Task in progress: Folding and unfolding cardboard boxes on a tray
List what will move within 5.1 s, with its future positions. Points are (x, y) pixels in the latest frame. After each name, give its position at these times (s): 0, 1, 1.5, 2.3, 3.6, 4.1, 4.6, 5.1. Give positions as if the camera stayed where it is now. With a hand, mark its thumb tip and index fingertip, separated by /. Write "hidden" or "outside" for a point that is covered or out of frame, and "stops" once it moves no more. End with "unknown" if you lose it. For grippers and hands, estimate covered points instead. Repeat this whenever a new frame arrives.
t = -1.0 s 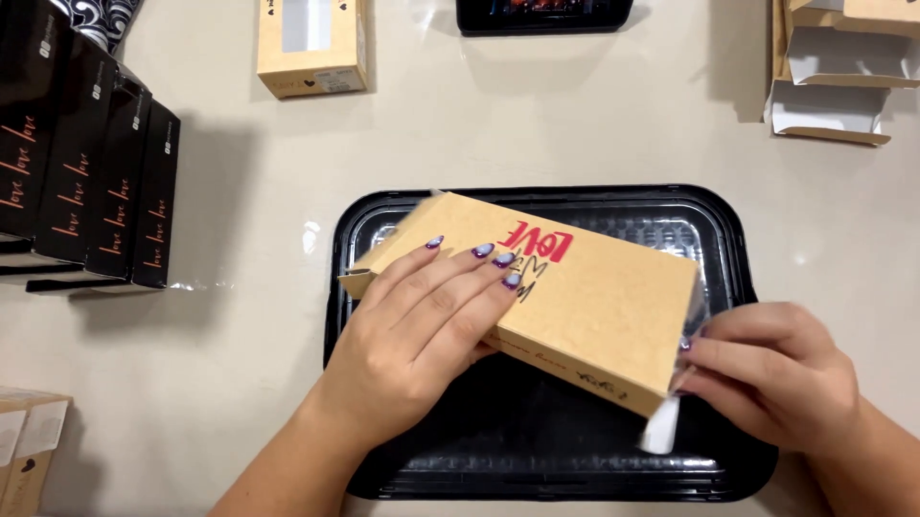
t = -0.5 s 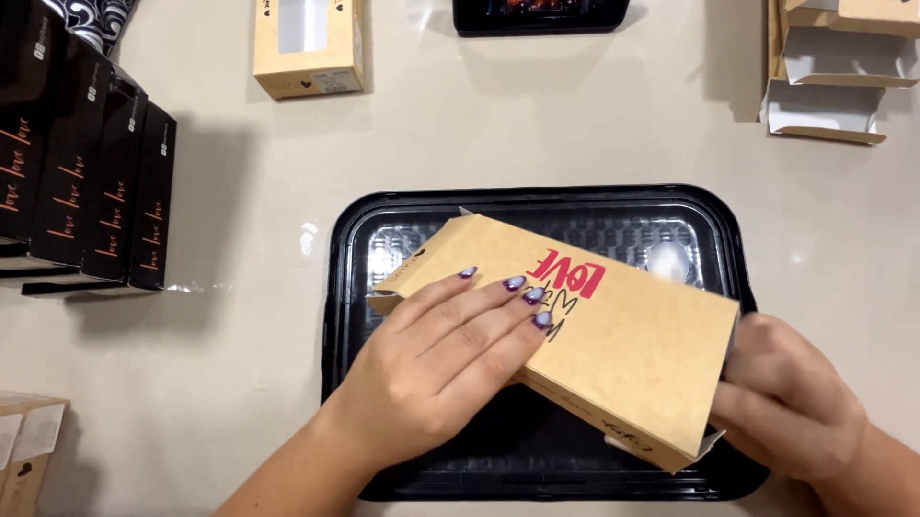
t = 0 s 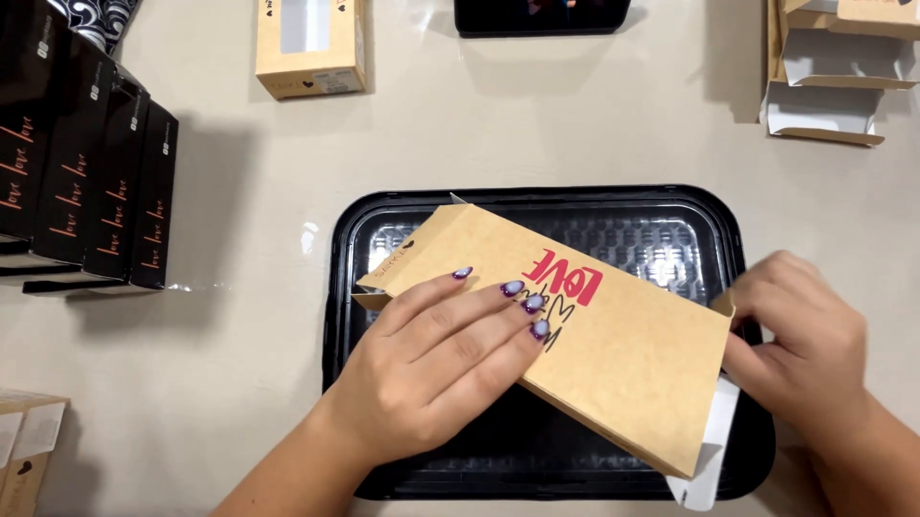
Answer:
tan cardboard box with window: (553, 337) (531, 310) (517, 306) (535, 349) (559, 332) (604, 365) (605, 370) (601, 357)
left hand: (507, 352)/(532, 342) (534, 336)/(546, 330) (517, 328)/(524, 326) (537, 365)/(538, 366) (533, 337)/(537, 298) (550, 360)/(556, 346) (549, 402)/(551, 399) (546, 410)/(559, 409)
right hand: (705, 305)/(719, 331) (652, 429)/(653, 410) (625, 423)/(653, 369) (697, 394)/(666, 365) (626, 381)/(608, 327) (650, 338)/(616, 315) (669, 307)/(631, 304) (667, 294)/(628, 282)

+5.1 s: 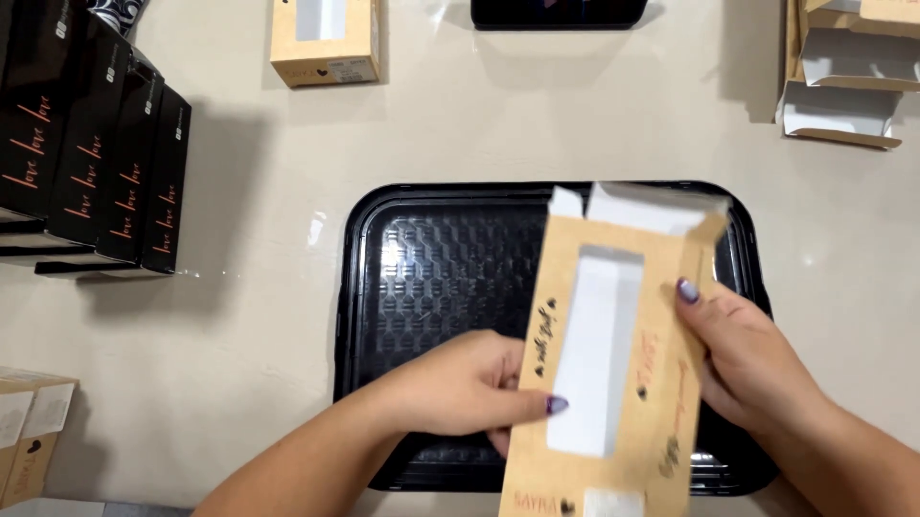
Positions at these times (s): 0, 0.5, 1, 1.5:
tan cardboard box with window: (611, 356) (590, 358) (586, 350) (594, 308)
left hand: (557, 408)/(569, 408) (534, 326)/(552, 354) (523, 304)/(550, 326) (508, 290)/(533, 318)
right hand: (679, 295)/(638, 282) (634, 392)/(592, 362) (637, 373)/(611, 324) (659, 350)/(645, 298)

